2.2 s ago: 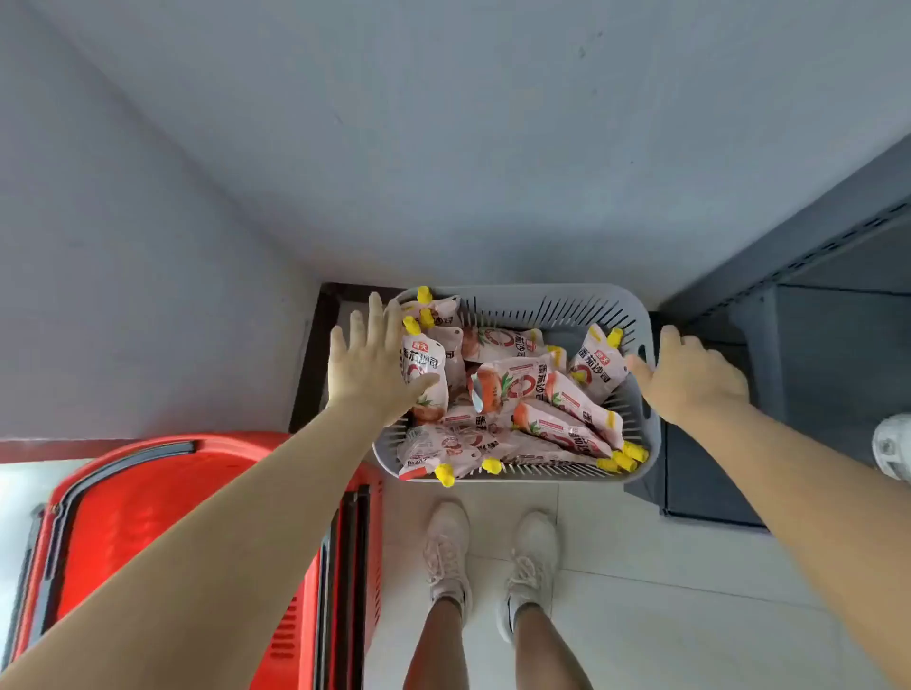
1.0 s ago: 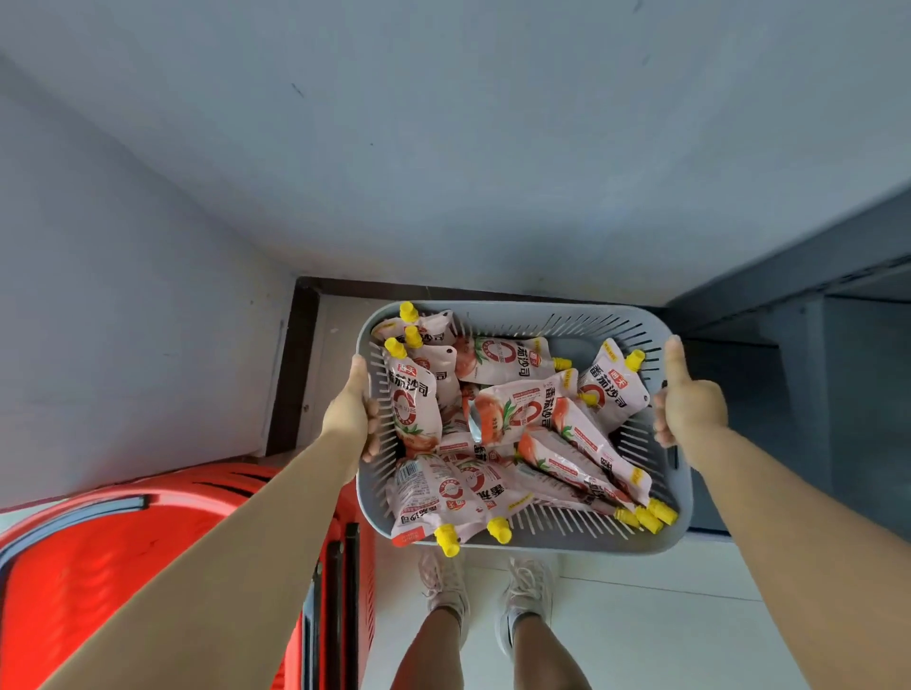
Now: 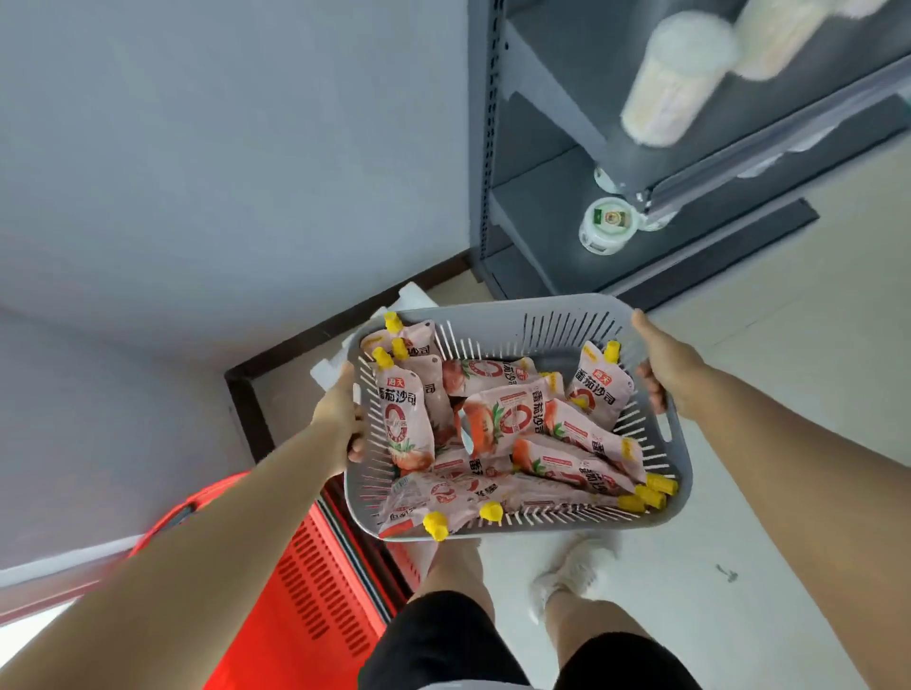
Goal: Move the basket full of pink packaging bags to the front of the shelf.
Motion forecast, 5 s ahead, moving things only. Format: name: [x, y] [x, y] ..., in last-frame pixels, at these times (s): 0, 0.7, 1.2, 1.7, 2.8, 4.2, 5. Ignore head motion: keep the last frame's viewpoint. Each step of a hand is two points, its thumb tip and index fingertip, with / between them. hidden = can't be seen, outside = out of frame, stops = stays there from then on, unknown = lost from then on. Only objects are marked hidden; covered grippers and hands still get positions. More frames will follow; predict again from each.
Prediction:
gray plastic basket: [515, 417] outside outside outside outside outside outside
left hand: [352, 359]/[354, 414] [833, 218]/[805, 293] outside outside outside outside outside
right hand: [632, 310]/[643, 370] outside outside outside outside outside outside

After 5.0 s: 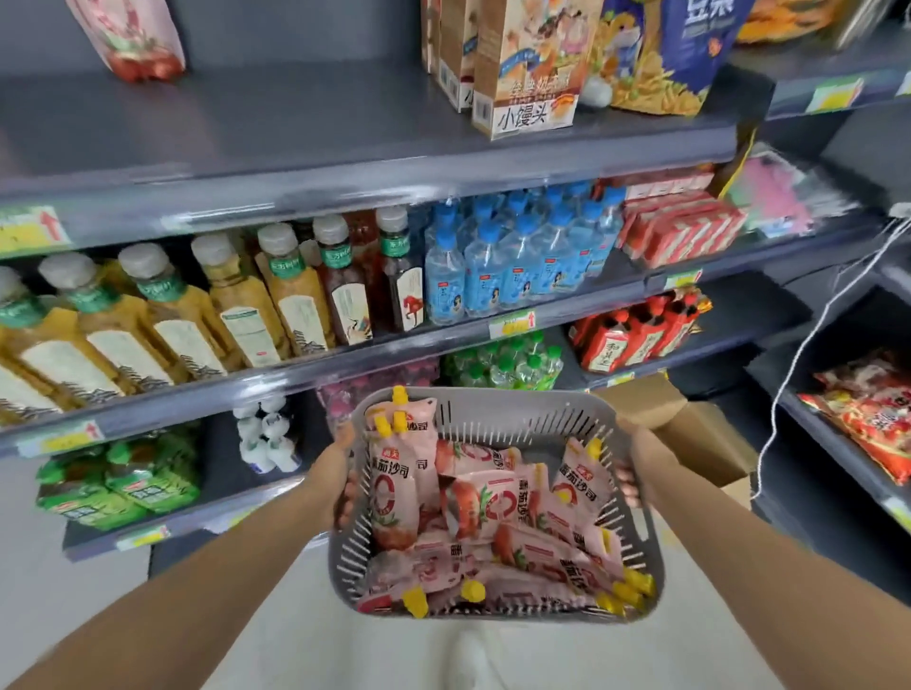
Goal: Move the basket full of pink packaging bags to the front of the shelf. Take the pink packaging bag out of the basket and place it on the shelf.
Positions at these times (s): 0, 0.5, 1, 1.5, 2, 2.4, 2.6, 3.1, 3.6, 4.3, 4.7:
gray plastic basket: [495, 502] [508, 448] [508, 451] stops
pink ketchup pouch with yellow cap: [393, 489] [393, 489] [393, 489] [393, 489] [393, 489] [393, 489] [393, 489] [413, 460] [413, 456] [434, 454] [432, 454]
pink ketchup pouch with yellow cap: [426, 471] [426, 471] [426, 471] [426, 471] [436, 422] [435, 424] [434, 425] [487, 387] [506, 393] stops
left hand: [354, 421]/[348, 476] [376, 395]/[388, 436] [388, 399]/[405, 447] [368, 402]/[389, 456] [336, 410]/[339, 438] [354, 396]/[356, 415] [381, 392]/[374, 389] [406, 418]/[425, 385] [401, 408]/[406, 415] [441, 431]/[441, 414] [443, 426]/[439, 414]
right hand: [626, 415]/[633, 468] [585, 359]/[602, 392] [587, 360]/[605, 391] [548, 352]/[563, 348] [421, 409]/[419, 412] unknown

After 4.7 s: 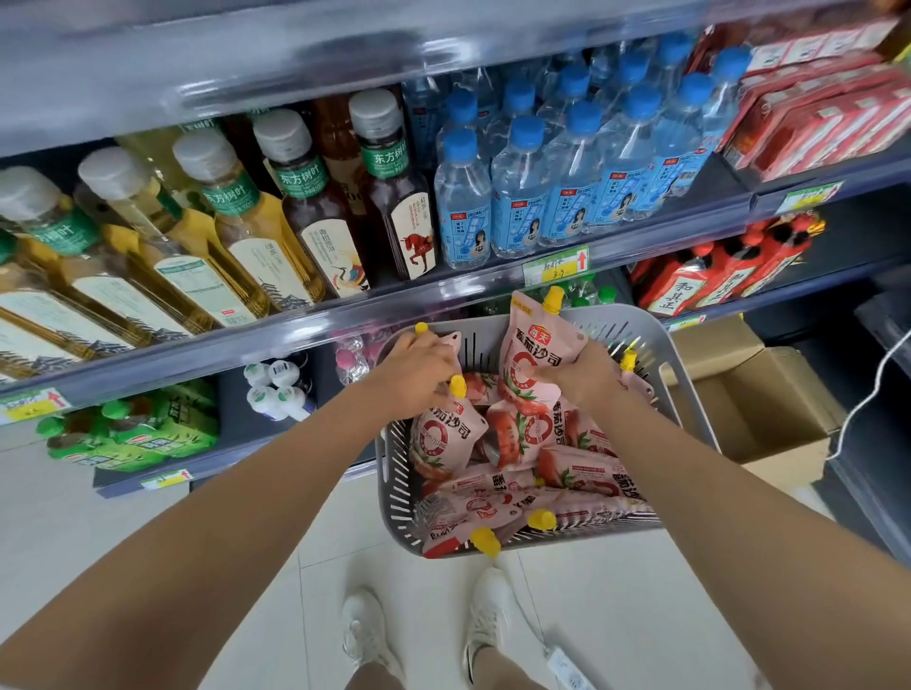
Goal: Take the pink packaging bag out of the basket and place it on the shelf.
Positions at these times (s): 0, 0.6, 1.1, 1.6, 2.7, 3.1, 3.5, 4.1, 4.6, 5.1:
pink ketchup pouch with yellow cap: [446, 434] [377, 392] outside outside outside outside outside outside stops
pink ketchup pouch with yellow cap: [537, 354] [496, 337] outside hidden outside outside outside outside stops
left hand: [459, 400]/[456, 383] [344, 360]/[333, 356] unknown
right hand: [523, 368]/[545, 362] [491, 360]/[501, 324] outside unknown

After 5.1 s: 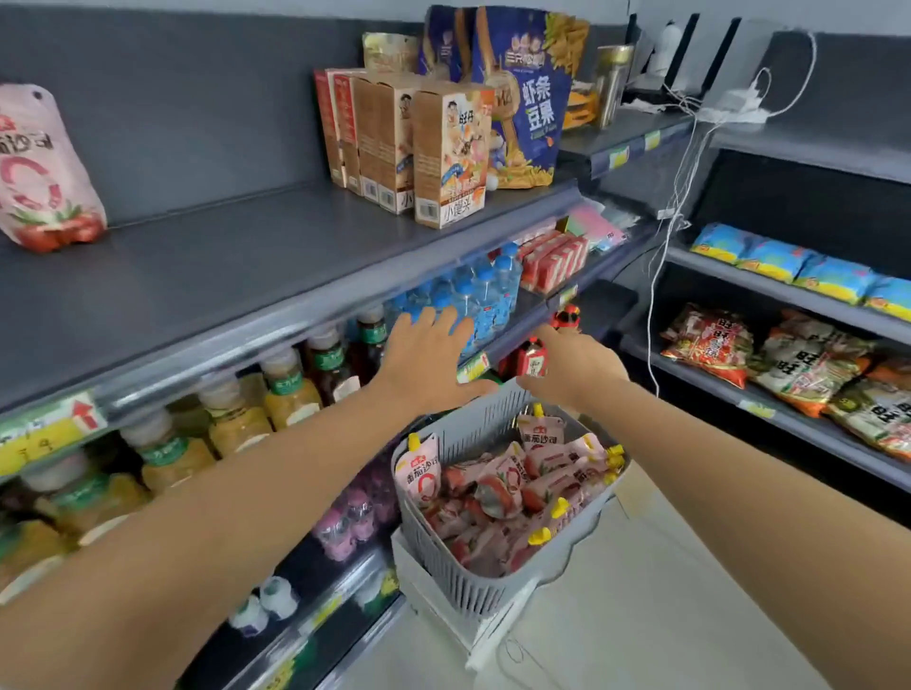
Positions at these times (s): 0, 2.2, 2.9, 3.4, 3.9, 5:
pink ketchup pouch with yellow cap: [501, 481] [469, 448] [344, 445] outside outside outside
pink ketchup pouch with yellow cap: [561, 455] [546, 458] [461, 458] [58, 542] outside outside
left hand: [498, 382]/[464, 316] [487, 483]/[460, 404] [379, 487]/[318, 380] unknown
right hand: [518, 374]/[534, 332] [549, 450]/[542, 437] [412, 465]/[431, 445] outside outside outside

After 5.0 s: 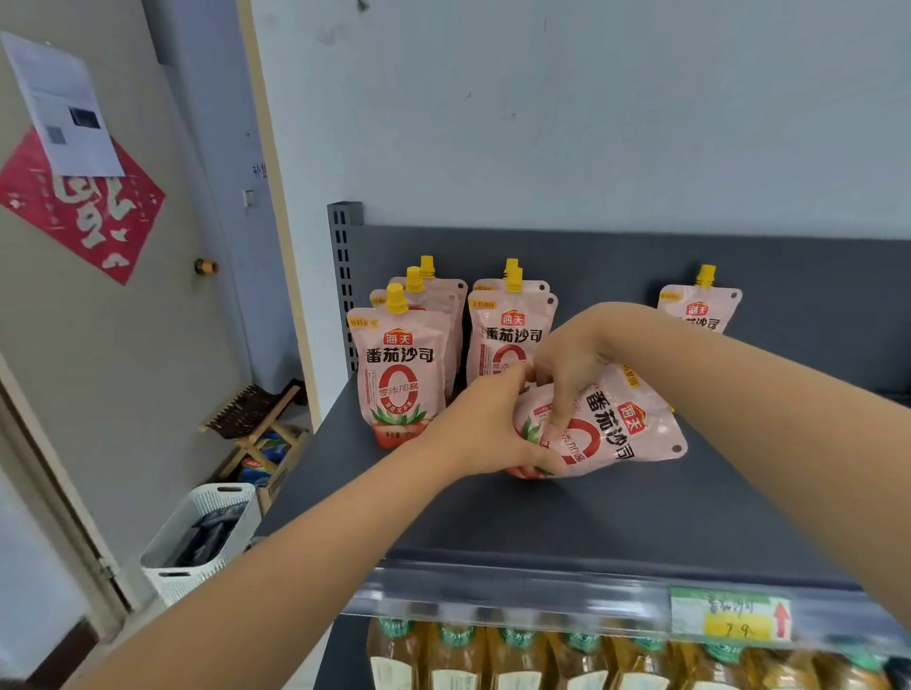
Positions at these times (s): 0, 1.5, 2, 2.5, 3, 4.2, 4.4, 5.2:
pink ketchup pouch with yellow cap: [595, 425] [528, 372] [523, 379] [516, 364] stops
left hand: [569, 462]/[549, 375] [542, 404]/[494, 374] [537, 410]/[491, 379] [578, 448]/[502, 383] outside outside outside outside
right hand: [541, 433]/[543, 418] [566, 334]/[565, 325] [561, 341]/[560, 328] [675, 424]/[698, 358] outside unknown

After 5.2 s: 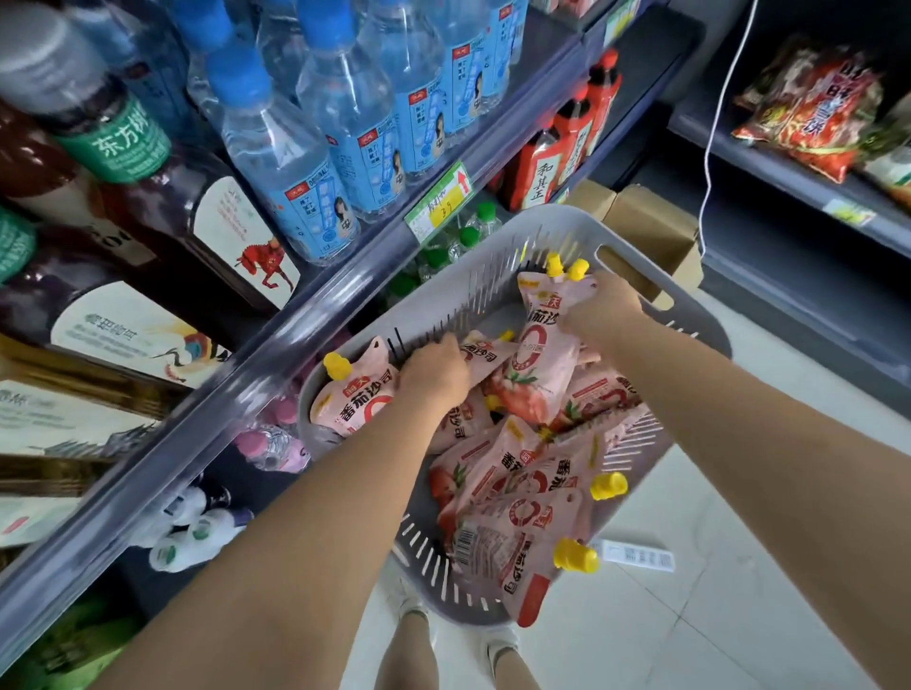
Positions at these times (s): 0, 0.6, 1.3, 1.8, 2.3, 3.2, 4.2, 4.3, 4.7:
pink ketchup pouch with yellow cap: [473, 361] [481, 384] [417, 343] hidden hidden hidden hidden hidden hidden
pink ketchup pouch with yellow cap: [544, 349] [557, 368] [557, 286] hidden hidden hidden hidden hidden hidden
left hand: [455, 357]/[446, 351] [498, 410]/[467, 368] [449, 347]/[382, 306] unknown
right hand: [572, 310]/[581, 291] [576, 343]/[586, 293] [582, 221]/[557, 148] unknown

